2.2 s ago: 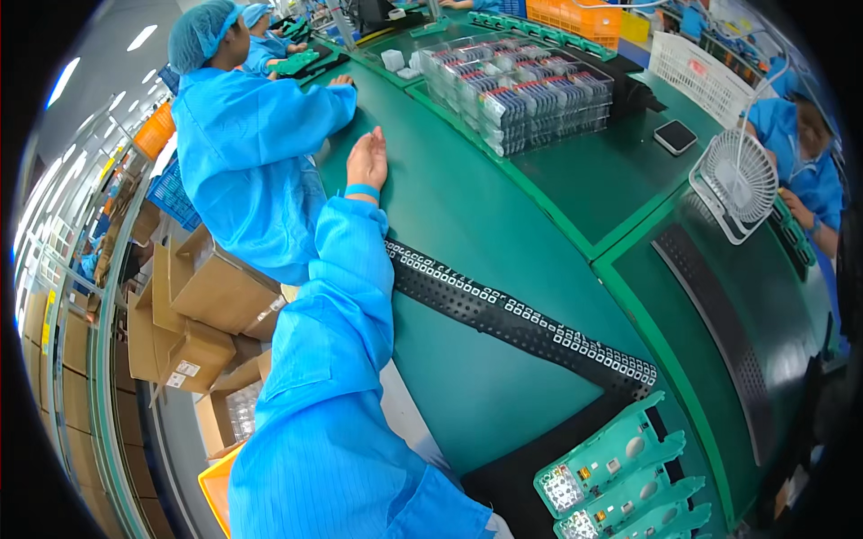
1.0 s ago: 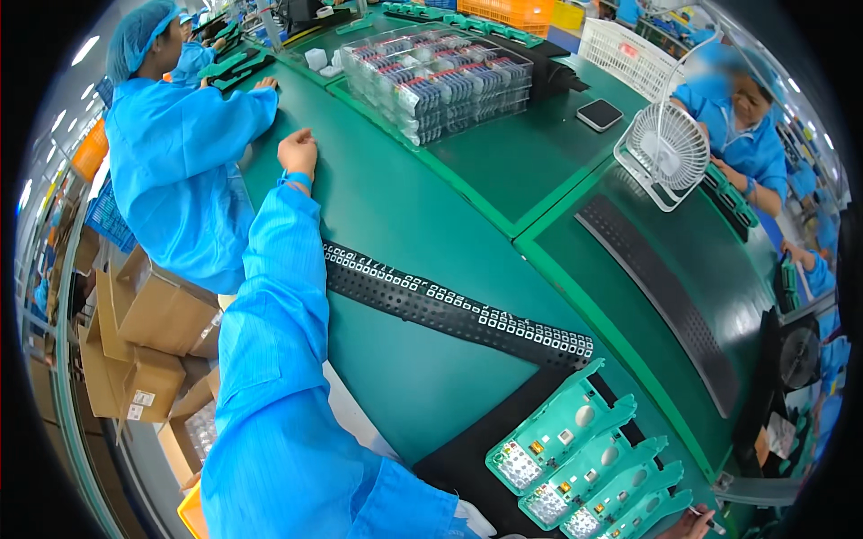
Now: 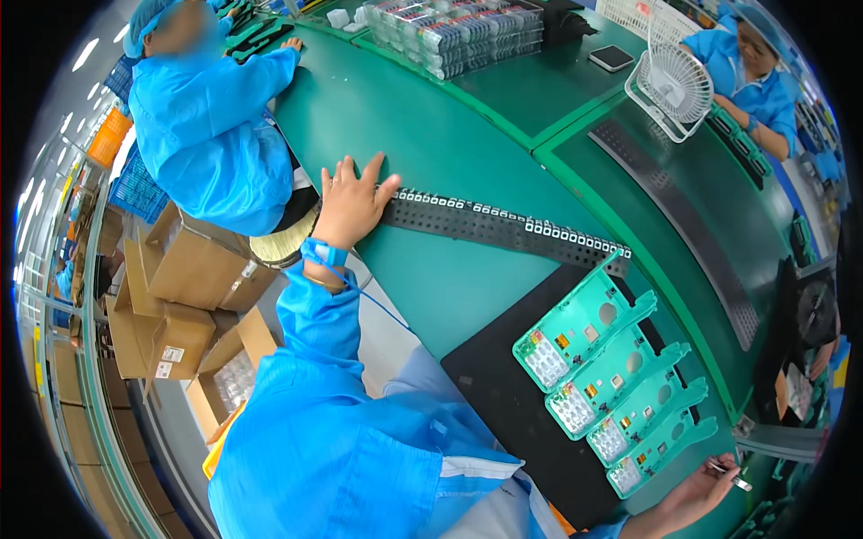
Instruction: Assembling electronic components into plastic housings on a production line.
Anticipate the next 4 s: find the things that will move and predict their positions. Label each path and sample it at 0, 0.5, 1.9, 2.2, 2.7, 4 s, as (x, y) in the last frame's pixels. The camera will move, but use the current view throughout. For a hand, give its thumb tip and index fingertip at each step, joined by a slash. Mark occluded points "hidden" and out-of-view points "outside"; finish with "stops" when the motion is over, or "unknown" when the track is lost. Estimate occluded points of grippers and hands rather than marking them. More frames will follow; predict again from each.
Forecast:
black perforated sticker strip: (503, 229) (490, 226) (463, 349) (452, 314) (466, 336) (603, 342)
metal tweezers: (731, 476) (725, 472) hidden (677, 481) (672, 470) (602, 407)
black mat with four green housings: (587, 398) (587, 398) (594, 405) (595, 400) (606, 408) (694, 516)
left hand: (396, 184)/(381, 156) (522, 230)/(526, 215) (469, 322)/(483, 340) (432, 293)/(460, 282) (445, 312)/(447, 325) (604, 360)/(622, 361)
right hand: (734, 475)/(732, 459) (731, 473)/(721, 463) (662, 488)/(676, 468) (659, 478)/(675, 457) (656, 471)/(674, 451) (633, 412)/(656, 400)

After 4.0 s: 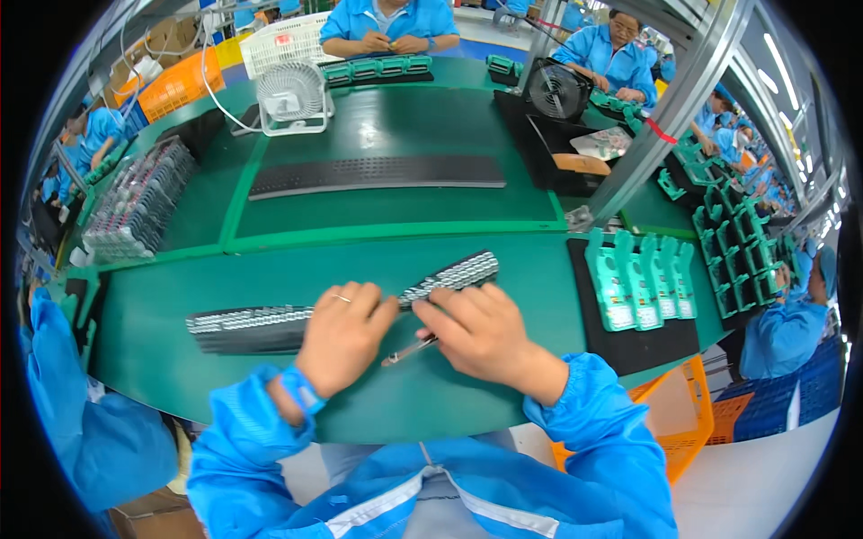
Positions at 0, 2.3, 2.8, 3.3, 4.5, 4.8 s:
black perforated sticker strip: (351, 317) (372, 297) (372, 297) (330, 303) (337, 325) (330, 326)
metal tweezers: (413, 349) (762, 329) (682, 233) (451, 306) (438, 340) (441, 349)
right hand: (447, 323)/(437, 299) (787, 319)/(712, 172) (697, 210)/(526, 81) (443, 289)/(440, 272) (447, 310)/(426, 295) (446, 311)/(422, 297)

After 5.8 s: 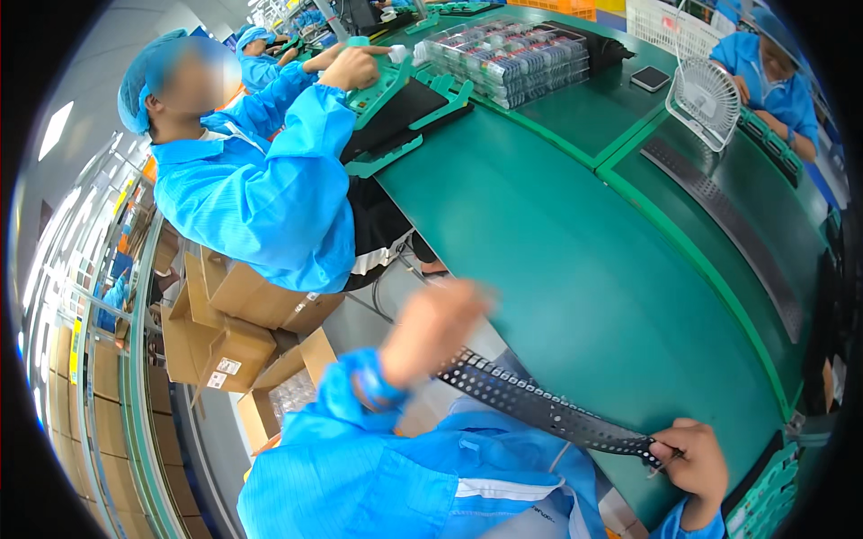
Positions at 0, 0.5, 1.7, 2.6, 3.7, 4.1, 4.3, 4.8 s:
black perforated sticker strip: (539, 407) (544, 390) (555, 377) (595, 391) (595, 392) (599, 363) (601, 338) (586, 316)
metal tweezers: (666, 461) (648, 461) (783, 396) (731, 433) (717, 446) (708, 464) (742, 413) (742, 403)
left hand: (480, 324)/(494, 318) (612, 436)/(621, 423) (622, 391)/(612, 389) (648, 418)/(656, 417) (647, 430)/(652, 433) (641, 376)/(641, 376) (620, 338)/(618, 339) (604, 316)/(598, 320)
right hand: (652, 452)/(650, 446) (631, 446)/(634, 441) (770, 414)/(758, 401) (695, 433)/(709, 421) (668, 439)/(689, 438) (670, 452)/(692, 452) (728, 406)/(729, 405) (726, 393)/(724, 396)

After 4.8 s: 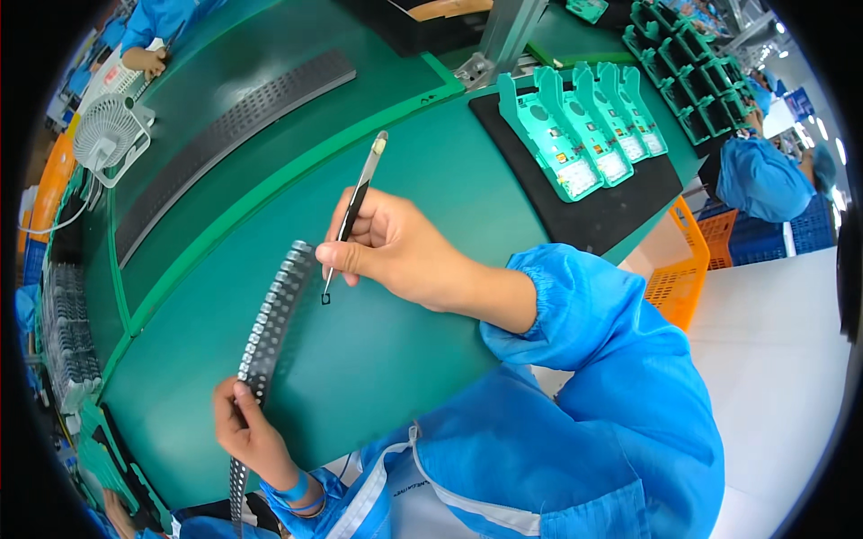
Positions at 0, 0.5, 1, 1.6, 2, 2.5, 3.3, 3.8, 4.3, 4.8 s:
black perforated sticker strip: (254, 377) (234, 374) (228, 378) (231, 379) (236, 379) (241, 385) (254, 411) stops
metal tweezers: (355, 209) (364, 207) (357, 214) (351, 220) (355, 224) (354, 228) (375, 234) (370, 233) (366, 229) (365, 224)
left hand: (235, 386)/(243, 386) (217, 395)/(228, 389) (212, 398)/(221, 392) (215, 396)/(223, 390) (220, 398)/(229, 391) (224, 395)/(235, 392) (248, 382)/(252, 377) (250, 372)/(255, 370) stops
right hand: (319, 253)/(333, 246) (327, 242)/(345, 237) (322, 252)/(337, 247) (318, 260)/(336, 253) (322, 269)/(337, 260) (324, 274)/(340, 261) (359, 271)/(370, 259) (354, 257)/(368, 250) stops

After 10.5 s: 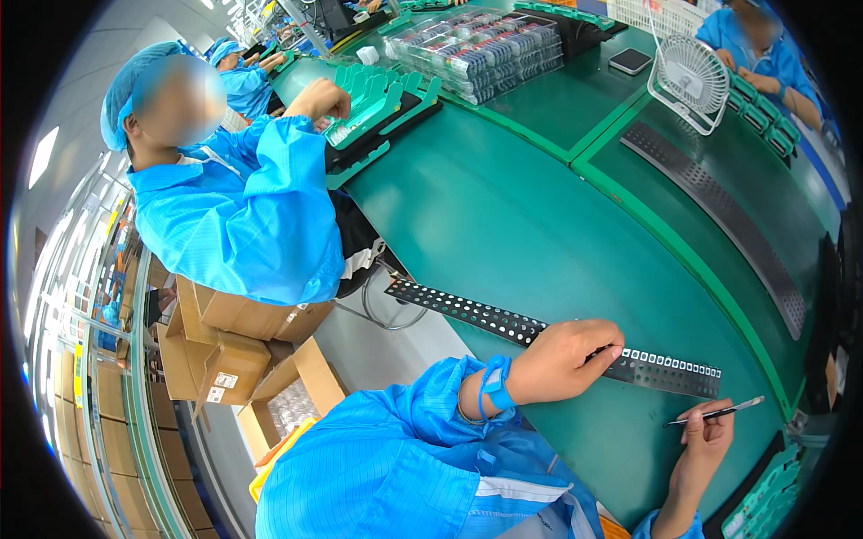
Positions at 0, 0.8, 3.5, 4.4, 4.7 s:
black perforated sticker strip: (560, 340) (561, 340) (559, 340) (478, 232) (394, 146)
metal tweezers: (717, 411) (717, 411) (720, 413) (711, 422) (691, 415)
left hand: (616, 352)/(616, 349) (616, 352)/(614, 352) (617, 353)/(616, 351) (450, 246)/(457, 236) (388, 139)/(385, 143)
right hand: (694, 406)/(701, 413) (694, 405)/(702, 413) (695, 409)/(703, 414) (690, 427)/(695, 428) (667, 418)/(676, 419)

